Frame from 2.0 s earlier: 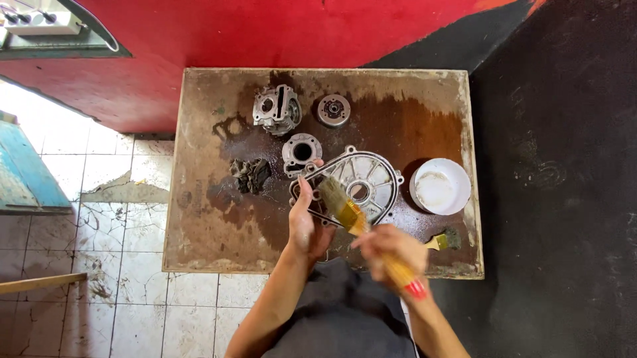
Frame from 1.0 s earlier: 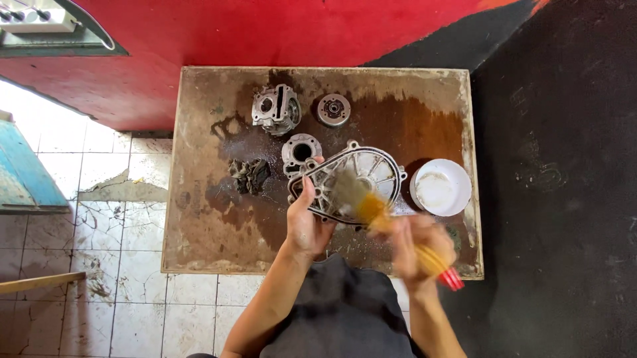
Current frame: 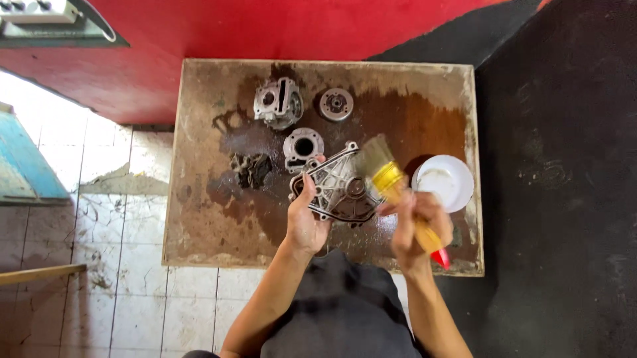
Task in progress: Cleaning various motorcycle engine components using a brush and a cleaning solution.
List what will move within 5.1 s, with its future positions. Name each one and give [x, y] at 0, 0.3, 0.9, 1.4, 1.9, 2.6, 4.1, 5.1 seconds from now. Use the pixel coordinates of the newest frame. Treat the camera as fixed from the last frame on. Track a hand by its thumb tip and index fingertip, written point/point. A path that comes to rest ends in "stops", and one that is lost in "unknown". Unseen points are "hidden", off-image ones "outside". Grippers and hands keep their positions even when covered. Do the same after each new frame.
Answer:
silver engine gearbox cover: [338, 188] [339, 179] [360, 150] [368, 141] [374, 152] [365, 151] stops
large red-tipped paintbrush: [404, 204] [391, 205] [405, 192] [393, 177] [396, 185] [391, 210] [434, 225] [375, 208]
round metal flywheel rotor: [336, 104] [336, 104] [336, 104] [336, 104] [336, 104] [337, 7] outside [255, 111]
left hand: [304, 175]/[322, 158] [301, 166]/[320, 151] [335, 134]/[353, 136] [352, 130]/[348, 135] [360, 155]/[349, 145] [356, 115]/[350, 103] [323, 93]/[352, 99] [305, 168]/[342, 157]
right hand: [404, 201]/[397, 212] [392, 202]/[389, 208] [407, 171]/[403, 174] [389, 155]/[389, 156] [392, 164]/[396, 164] [386, 190]/[383, 188] [459, 209]/[440, 206] [374, 198]/[373, 207]

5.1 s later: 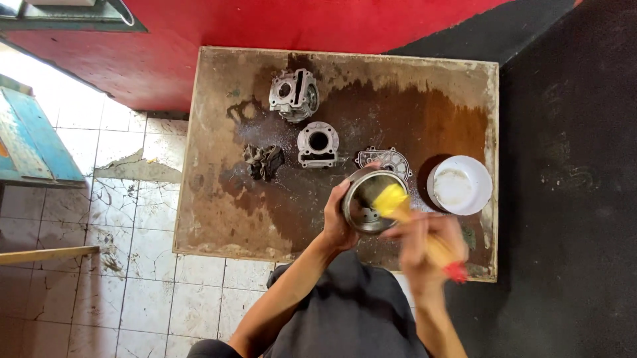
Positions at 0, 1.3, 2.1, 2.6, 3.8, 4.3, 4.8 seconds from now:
large red-tipped paintbrush: [414, 226] [421, 236] [387, 245] [377, 247] [428, 250] [425, 248] [425, 229]
round metal flywheel rotor: [374, 202] [371, 213] [362, 212] [356, 212] [351, 190] [344, 206] [336, 233]
left hand: [343, 178]/[379, 166] [340, 161]/[382, 151] [335, 161]/[380, 159] [329, 160]/[371, 152] [312, 154]/[355, 132] [326, 171]/[358, 146] [342, 165]/[389, 171]
right hand: [414, 217]/[411, 224] [407, 218]/[404, 227] [401, 237]/[400, 244] [434, 210]/[417, 216] [425, 250]/[421, 262] [413, 255]/[424, 253] [416, 246]/[412, 254]

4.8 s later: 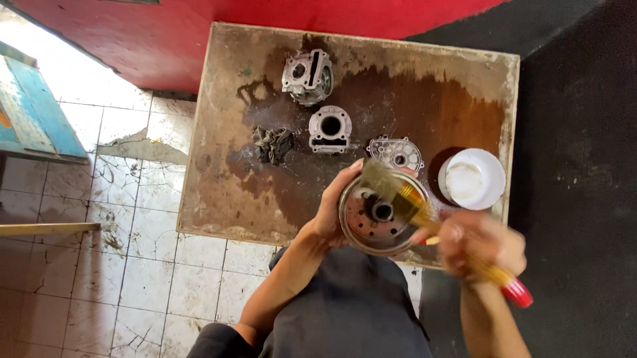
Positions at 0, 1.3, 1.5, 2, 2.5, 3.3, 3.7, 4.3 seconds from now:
large red-tipped paintbrush: [443, 233] [410, 292] [436, 255] [453, 225] [428, 252] [470, 258] [456, 260] [475, 239]
round metal flywheel rotor: [381, 212] [381, 213] [383, 205] [369, 205] [343, 206] [334, 209] [340, 189] [359, 189]
left hand: [355, 162]/[404, 170] [356, 164]/[401, 179] [347, 175]/[387, 164] [321, 200]/[350, 149] [307, 236]/[294, 169] [292, 217]/[309, 151] [298, 149]/[356, 135] [316, 149]/[378, 143]
right hand: [433, 250]/[428, 259] [414, 271]/[406, 266] [440, 241]/[434, 231] [442, 234]/[427, 244] [445, 227]/[444, 232] [427, 230]/[435, 237] [445, 258]/[440, 262] [485, 237]/[474, 244]

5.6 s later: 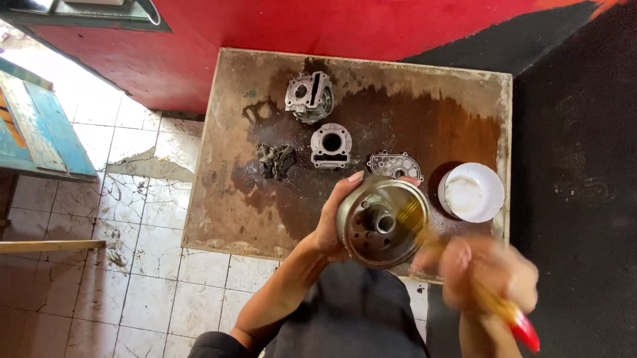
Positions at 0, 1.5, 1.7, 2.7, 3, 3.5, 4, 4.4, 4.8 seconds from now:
large red-tipped paintbrush: [454, 262] [421, 277] [435, 258] [408, 259] [417, 253] [417, 262] [462, 262] [452, 284] [494, 247]
round metal flywheel rotor: [383, 223] [373, 209] [365, 205] [356, 203] [358, 209] [362, 204] [386, 214] [399, 213] [393, 210]
left hand: [355, 172]/[409, 182] [339, 184]/[379, 151] [327, 180]/[371, 150] [318, 170]/[365, 149] [321, 177]/[364, 154] [327, 170]/[375, 156] [353, 171]/[405, 166] [367, 173]/[417, 168] [361, 174]/[411, 163]
right hand: [438, 264]/[430, 259] [429, 274]/[424, 267] [435, 251]/[424, 248] [408, 243]/[406, 262] [418, 224]/[416, 243] [419, 245]/[425, 272] [466, 239]/[464, 264] [452, 267]/[459, 283] [486, 234]/[486, 256]

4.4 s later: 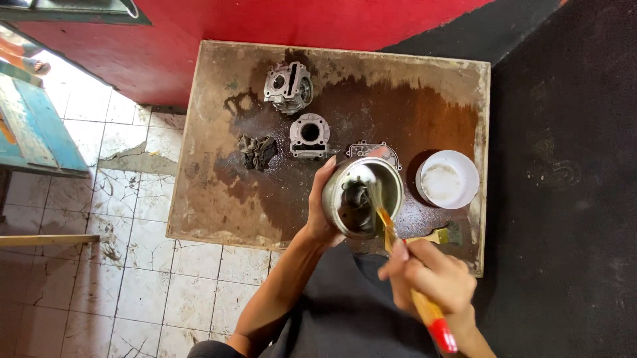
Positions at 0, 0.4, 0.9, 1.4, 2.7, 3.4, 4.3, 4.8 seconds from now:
large red-tipped paintbrush: [407, 265] [449, 227] [458, 247] [393, 282] [413, 248] [439, 223] [432, 239] [441, 221]
left hand: [328, 159]/[381, 153] [322, 161]/[375, 149] [327, 163]/[379, 159] [338, 169]/[387, 162] [337, 167]/[389, 166] [343, 165]/[393, 167] [352, 165]/[396, 169] [348, 163]/[393, 165]
right hand: [406, 247]/[415, 264] [441, 214]/[443, 236] [457, 227]/[453, 243] [395, 261]/[404, 270] [401, 219]/[397, 233] [419, 210]/[399, 223] [427, 213]/[405, 229] [444, 207]/[415, 224]

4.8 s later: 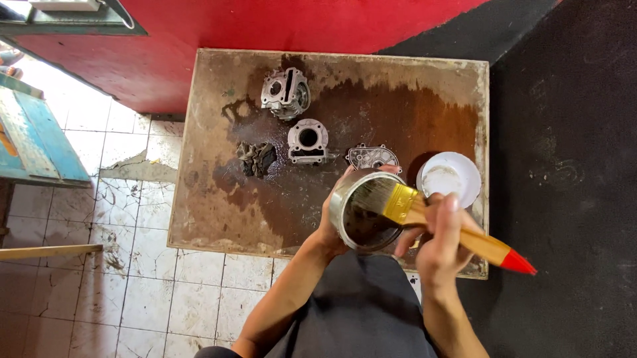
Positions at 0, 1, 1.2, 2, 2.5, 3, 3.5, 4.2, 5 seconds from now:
large red-tipped paintbrush: [442, 227] [417, 251] [423, 251] [445, 230] [429, 249] [411, 257] [442, 253] [408, 260] [416, 244]
round metal flywheel rotor: [369, 211] [367, 208] [370, 212] [367, 218] [368, 216] [367, 212] [373, 222] [360, 210] [355, 209]
left hand: [349, 168]/[394, 169] [344, 171]/[385, 173] [348, 175]/[385, 170] [349, 176]/[392, 177] [349, 179]/[389, 181] [346, 174]/[390, 177] [351, 179]/[396, 183] [337, 170]/[386, 173] [329, 167]/[382, 169]
right hand: [445, 213]/[416, 230] [412, 223]/[393, 242] [418, 222]/[399, 233] [441, 213]/[412, 223] [423, 229]/[409, 254] [408, 232]/[385, 227] [437, 225]/[420, 253] [398, 230]/[392, 252] [426, 220]/[401, 237]

